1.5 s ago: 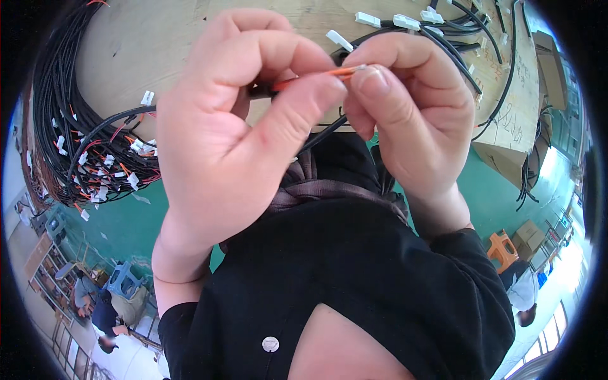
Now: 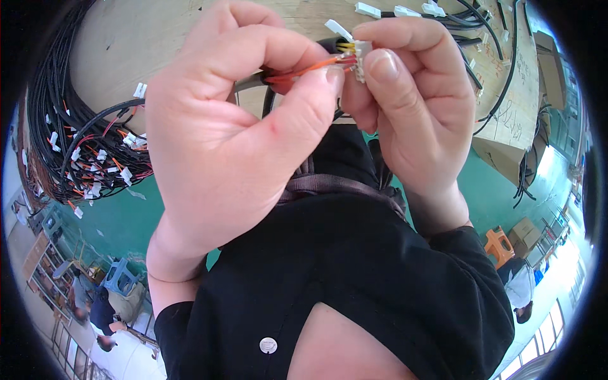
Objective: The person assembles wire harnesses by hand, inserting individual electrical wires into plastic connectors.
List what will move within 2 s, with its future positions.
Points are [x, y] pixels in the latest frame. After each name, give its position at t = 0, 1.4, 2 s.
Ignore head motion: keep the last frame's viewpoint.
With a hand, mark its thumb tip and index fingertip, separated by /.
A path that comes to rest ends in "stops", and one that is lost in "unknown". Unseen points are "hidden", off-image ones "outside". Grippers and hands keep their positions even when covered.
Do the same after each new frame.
black cable with red and orange wires: [275, 79] [283, 79] [291, 79]
left hand: [335, 84]/[339, 75] [332, 87]/[340, 77] [345, 92]/[343, 77]
right hand: [383, 59]/[359, 33] [384, 46]/[361, 27] [376, 65]/[373, 39]

